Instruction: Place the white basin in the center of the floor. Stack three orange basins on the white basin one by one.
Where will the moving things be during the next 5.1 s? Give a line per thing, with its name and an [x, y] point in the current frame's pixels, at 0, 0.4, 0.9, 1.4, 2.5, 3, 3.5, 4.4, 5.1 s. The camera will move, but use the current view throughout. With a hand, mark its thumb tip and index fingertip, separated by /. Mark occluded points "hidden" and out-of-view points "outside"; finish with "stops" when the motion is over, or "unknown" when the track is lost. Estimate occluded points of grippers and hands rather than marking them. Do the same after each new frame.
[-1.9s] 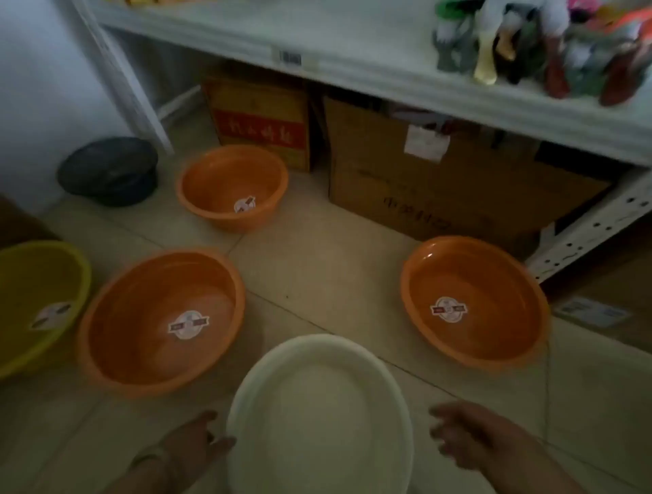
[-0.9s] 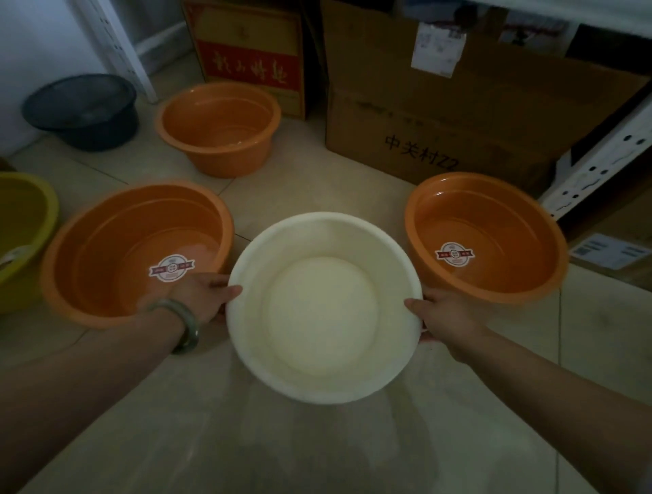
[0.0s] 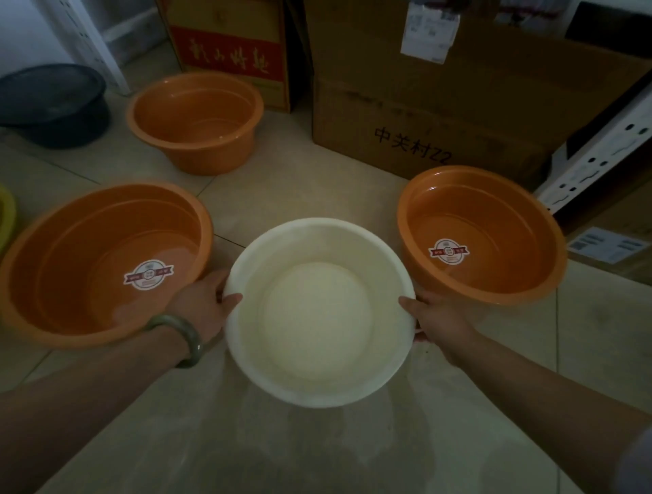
white plastic basin: [320, 312] [327, 326] [327, 326] [327, 326] hidden hidden hidden hidden hidden
orange plastic basin: [480, 235] [480, 235] [475, 237] [498, 214] [329, 299] [324, 306] [326, 305] [349, 312] [349, 312]
left hand: [242, 291]/[238, 273] [301, 230]/[300, 216] [410, 216]/[385, 197] [426, 212]/[419, 210] [236, 287]/[231, 261] [239, 293]/[232, 259] [242, 298]/[233, 263] [27, 284]/[29, 264] [6, 282]/[8, 276]
right hand: [400, 296]/[394, 293] [455, 327]/[454, 312] [565, 272]/[546, 275] [574, 262]/[595, 253] [406, 285]/[414, 264] [398, 292]/[398, 265] [397, 293]/[398, 270] [218, 237]/[220, 195] [192, 235]/[209, 209]

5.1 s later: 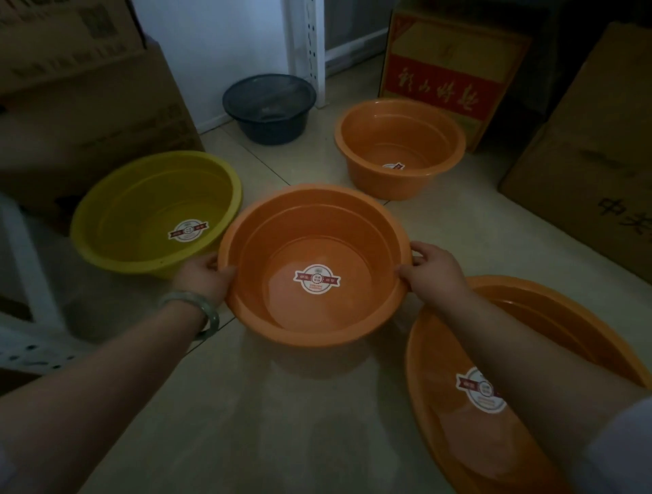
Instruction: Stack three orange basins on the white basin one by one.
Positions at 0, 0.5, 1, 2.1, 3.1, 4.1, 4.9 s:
orange plastic basin: [315, 265] [397, 228] [495, 326] [473, 371] [344, 278] [333, 260] [333, 260]
orange plastic basin: [399, 147] [399, 147] [399, 147] [399, 147] [399, 147] [399, 147] [402, 118]
left hand: [236, 263]/[233, 255] [318, 215]/[305, 194] [459, 293]/[457, 259] [437, 346]/[422, 307] [270, 238]/[270, 239] [343, 137]/[322, 130] [365, 122]/[354, 114]
right hand: [394, 269]/[408, 244] [554, 229]/[573, 200] outside outside/[650, 381] [422, 249]/[420, 244] [453, 144]/[462, 163] [450, 131]/[456, 129]

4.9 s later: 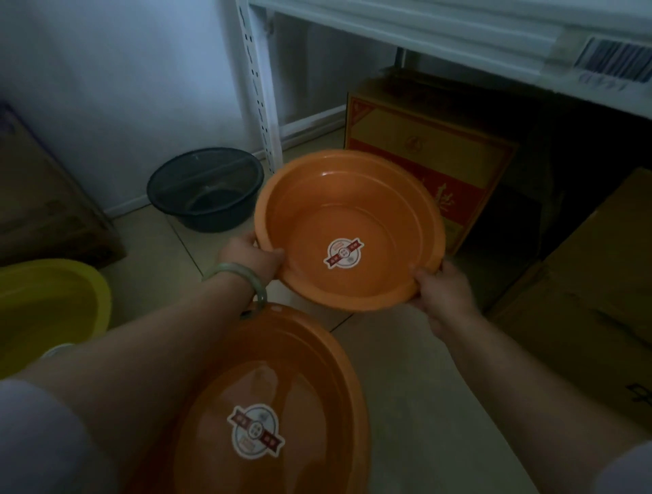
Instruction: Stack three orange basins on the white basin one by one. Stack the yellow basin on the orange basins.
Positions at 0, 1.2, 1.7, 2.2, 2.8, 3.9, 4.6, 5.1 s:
orange plastic basin: [349, 230] [249, 376] [257, 412] [273, 410] [308, 413] stops
yellow plastic basin: [49, 311] [49, 311] [49, 311] [49, 311] [49, 311] [21, 351] [141, 295] [258, 373]
left hand: [285, 249]/[276, 231] [25, 474]/[21, 386] outside/[72, 430] outside/[101, 423] outside outside outside outside
right hand: [407, 262]/[418, 252] [332, 403]/[352, 340] [329, 433]/[322, 412] [323, 431]/[343, 389] [200, 335]/[216, 278] [53, 355]/[69, 325] [164, 276]/[201, 228] [324, 376]/[351, 330]

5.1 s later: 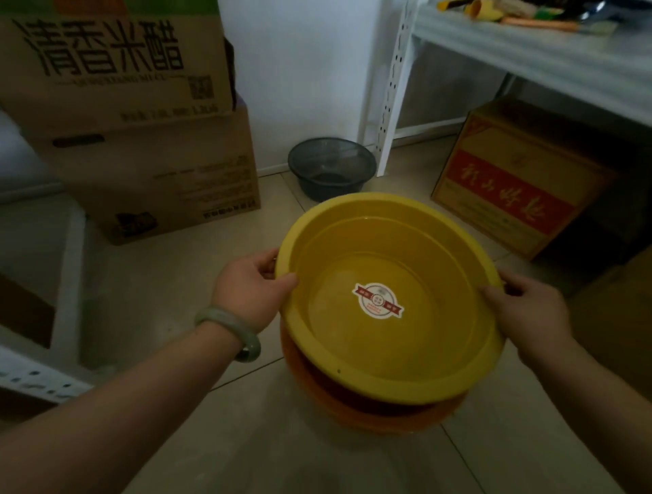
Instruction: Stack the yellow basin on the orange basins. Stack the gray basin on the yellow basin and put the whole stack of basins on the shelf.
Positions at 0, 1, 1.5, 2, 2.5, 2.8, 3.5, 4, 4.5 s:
yellow plastic basin: [390, 296] [370, 332] [414, 312] [435, 293] [445, 284] stops
translucent gray basin: [332, 168] [332, 168] [332, 168] [332, 168] [332, 168] [332, 168] [328, 185] [392, 150] [475, 206]
left hand: [295, 269]/[286, 239] [298, 306]/[288, 279] [355, 274]/[343, 249] [386, 241]/[381, 223] [341, 206]/[335, 209] [309, 170]/[302, 185] [292, 182]/[293, 187] [349, 151]/[353, 152] [426, 192]/[429, 190]
right hand: [479, 282]/[491, 265] [453, 317]/[458, 289] [503, 295]/[512, 272] [521, 285]/[536, 265] [468, 204]/[472, 184] [387, 176]/[392, 160] [362, 194]/[371, 193] [436, 173]/[437, 164] [540, 228]/[549, 219]

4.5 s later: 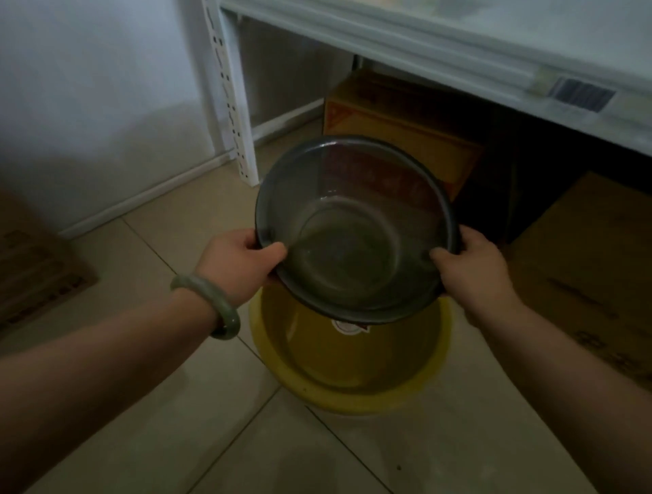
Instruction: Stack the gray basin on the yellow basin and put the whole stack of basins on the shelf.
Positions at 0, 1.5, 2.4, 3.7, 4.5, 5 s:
white plastic basin: hidden hidden hidden [490, 26] outside outside
yellow plastic basin: [350, 351] [349, 402] [339, 401] hidden outside outside
translucent gray basin: [356, 229] [346, 316] [339, 302] outside outside outside
left hand: [287, 241]/[289, 239] [268, 281]/[271, 298] [247, 279]/[250, 286] outside outside outside
right hand: [430, 245]/[436, 225] [410, 312]/[420, 316] [439, 300]/[429, 305] outside outside outside

